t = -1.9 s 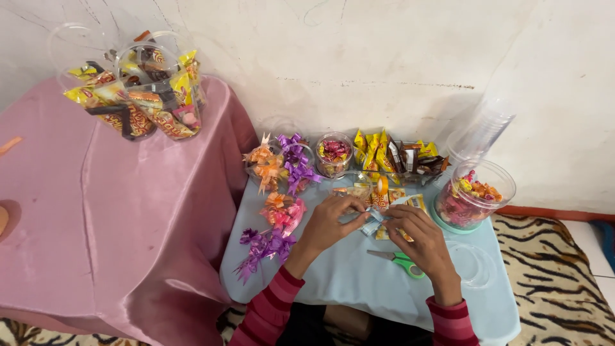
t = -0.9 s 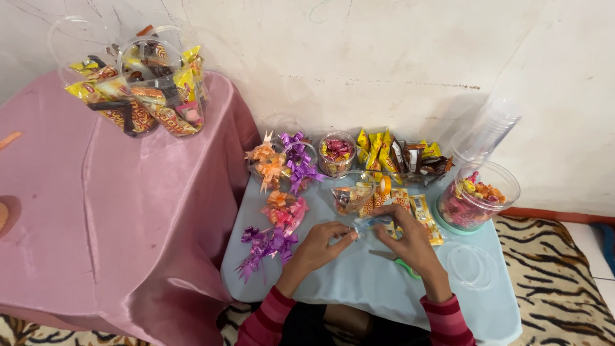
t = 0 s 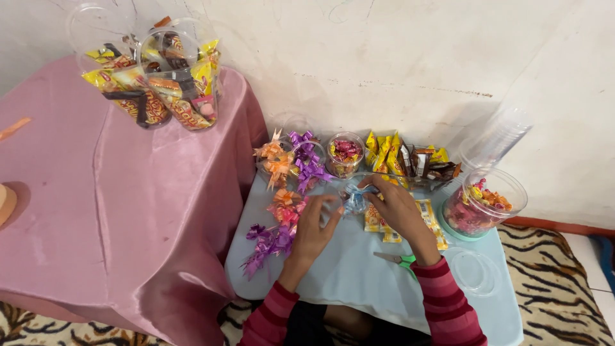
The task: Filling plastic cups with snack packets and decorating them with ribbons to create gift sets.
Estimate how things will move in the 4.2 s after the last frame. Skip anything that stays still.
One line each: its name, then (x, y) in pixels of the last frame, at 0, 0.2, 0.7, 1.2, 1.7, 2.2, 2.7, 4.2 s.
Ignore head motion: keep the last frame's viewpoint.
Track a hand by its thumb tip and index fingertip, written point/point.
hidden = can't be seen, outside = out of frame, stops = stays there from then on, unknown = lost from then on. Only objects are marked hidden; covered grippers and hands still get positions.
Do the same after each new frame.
left hand: (343, 210)/(336, 200) (344, 197)/(339, 181) (341, 200)/(350, 190) (347, 206)/(339, 175) (357, 215)/(352, 188) (352, 215)/(354, 188) (351, 214)/(355, 189) (355, 217)/(351, 186)
right hand: (367, 196)/(362, 187) (366, 198)/(362, 188) (378, 206)/(377, 194) (378, 194)/(375, 181) (367, 192)/(362, 182) (365, 197)/(361, 190) (364, 195)/(362, 190) (363, 200)/(364, 200)

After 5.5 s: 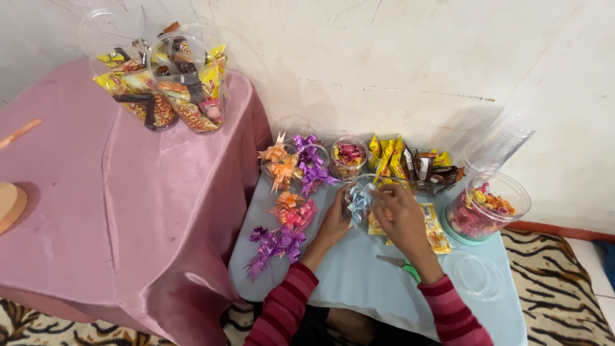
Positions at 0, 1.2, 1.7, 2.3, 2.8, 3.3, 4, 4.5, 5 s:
light blue ribbon bow: (359, 200) (362, 197) (361, 195) (360, 193) (345, 188) (350, 170) (365, 172) (383, 185) (376, 182)
clear handled cup with candies: (359, 199) (362, 198) (360, 196) (359, 195) (345, 189) (349, 173) (360, 174) (379, 185) (374, 183)
left hand: (362, 216)/(352, 184) (366, 218)/(355, 184) (363, 213)/(351, 188) (361, 214)/(350, 183) (354, 204)/(335, 177) (360, 183)/(338, 158) (366, 188)/(349, 159) (371, 200)/(372, 170) (367, 199)/(367, 169)
right hand: (377, 203)/(370, 196) (367, 207)/(374, 204) (372, 239)/(370, 234) (361, 268)/(361, 264) (383, 248)/(382, 244) (395, 220)/(401, 218) (426, 213)/(420, 211) (392, 198)/(389, 197) (386, 201)/(384, 200)

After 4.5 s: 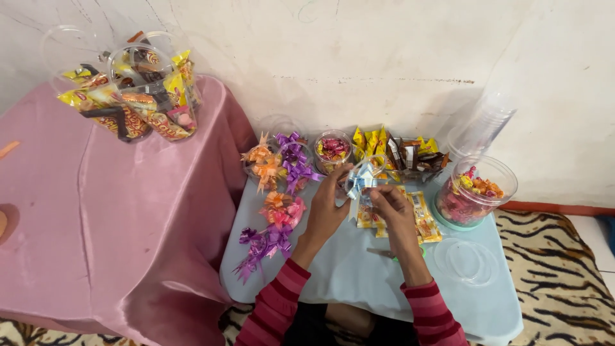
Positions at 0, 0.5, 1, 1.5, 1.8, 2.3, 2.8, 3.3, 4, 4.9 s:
light blue ribbon bow: (362, 180) (357, 177) (317, 148) (307, 131) (304, 130) (319, 141) (368, 183) (385, 179) (380, 181) (298, 179)
clear handled cup with candies: (358, 181) (353, 179) (318, 156) (308, 143) (306, 142) (319, 154) (367, 193) (381, 191) (377, 194) (297, 190)
orange and pink ribbon bows: (283, 210) (283, 210) (283, 210) (283, 210) (283, 210) (283, 210) (283, 210) (283, 210) (293, 212) (291, 224)
left hand: (352, 196)/(349, 166) (348, 195)/(344, 165) (325, 165)/(298, 140) (322, 151)/(296, 121) (318, 153)/(291, 126) (329, 159)/(311, 132) (355, 204)/(353, 172) (320, 193)/(312, 172) (287, 217)/(282, 204) (277, 236)/(277, 219)
right hand: (373, 193)/(370, 192) (369, 196)/(368, 194) (377, 198)/(371, 191) (382, 196)/(378, 187) (404, 193)/(402, 190) (398, 193)/(392, 185) (378, 210)/(381, 194) (385, 204)/(394, 185) (379, 208)/(387, 192) (303, 201)/(313, 176)

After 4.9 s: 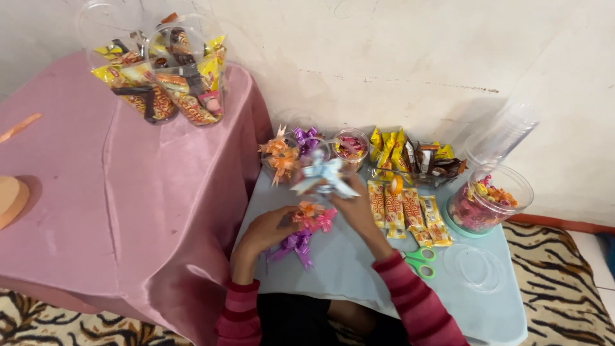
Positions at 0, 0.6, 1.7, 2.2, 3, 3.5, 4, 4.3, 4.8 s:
light blue ribbon bow: (324, 173) (274, 182) stops
clear handled cup with candies: (322, 184) (276, 189) stops
stack of clear plastic cups: (512, 126) (512, 126) (512, 126) (512, 126) (512, 126) (525, 122) stops
left hand: (299, 227)/(297, 211) (299, 221)/(291, 211) (391, 195)/(387, 164) (396, 185)/(390, 162) (384, 185)/(380, 166) (383, 184)/(378, 166) (456, 184)/(460, 162) (479, 167)/(479, 147) (479, 170)/(479, 147)
right hand: (325, 195)/(335, 171) (283, 196)/(285, 176) (418, 174)/(414, 166) (429, 178)/(426, 169) (503, 127)/(560, 111) (504, 126)/(541, 120) (505, 123)/(542, 117) (502, 119)/(535, 123) (503, 115)/(536, 122)

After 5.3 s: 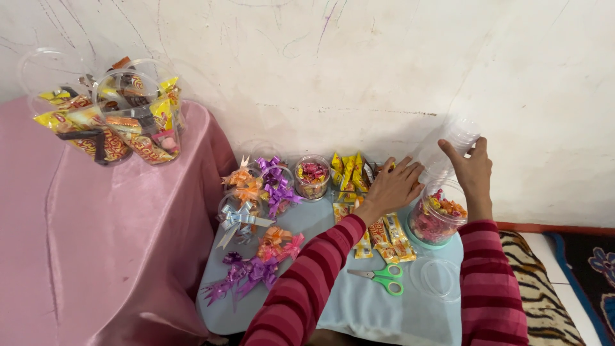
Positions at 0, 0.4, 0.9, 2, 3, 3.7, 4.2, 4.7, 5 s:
stack of clear plastic cups: (458, 140) (458, 139) (457, 144) (399, 189) (369, 220) (416, 221) (413, 225) (395, 221) (401, 223)
clear plastic cup: hidden hidden hidden hidden (353, 222) (350, 219) (349, 223) (341, 228) (337, 219)
left hand: (424, 184)/(422, 167) (422, 189)/(423, 165) (420, 180)/(420, 167) (354, 209)/(343, 182) (328, 232)/(322, 211) (321, 227)/(325, 215) (325, 226)/(325, 212) (350, 251)/(334, 211) (349, 239)/(328, 216)
right hand: (438, 139)/(469, 142) (439, 137)/(468, 141) (437, 144)/(467, 145) (397, 194)/(412, 181) (338, 252)/(356, 217) (371, 234)/(402, 219) (368, 244)/(400, 223) (360, 245)/(389, 222) (365, 241)/(393, 223)

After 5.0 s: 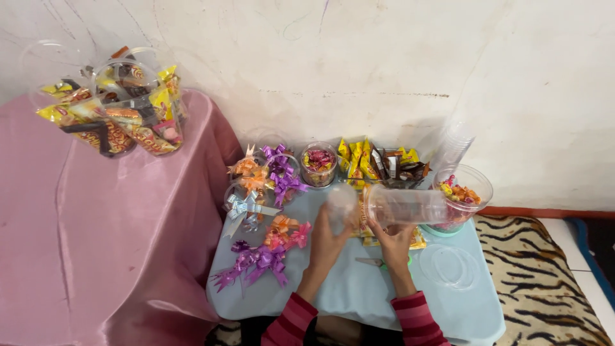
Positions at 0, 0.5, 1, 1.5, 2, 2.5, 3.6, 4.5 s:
stack of clear plastic cups: (407, 207) (391, 204) (405, 200) (397, 203) (391, 203) (393, 209) (461, 120) (457, 128)
clear plastic cup: (341, 204) (426, 116) (470, 120) (458, 135) (458, 135) (458, 135) hidden hidden
clear plastic cup: hidden hidden hidden hidden (377, 202) (359, 204) (353, 207) (352, 204)
left hand: (354, 224)/(332, 201) (443, 139)/(416, 108) (469, 145)/(452, 113) (394, 144)/(388, 131) (356, 210)/(365, 207) (354, 213)/(352, 214) (328, 202)/(336, 202) (328, 200)/(335, 199)
right hand: (370, 226)/(399, 207) (357, 226)/(383, 203) (359, 226)/(390, 199) (362, 219)/(389, 203) (363, 219)/(390, 204) (361, 222)/(372, 207) (439, 137)/(483, 115) (437, 153)/(469, 133)

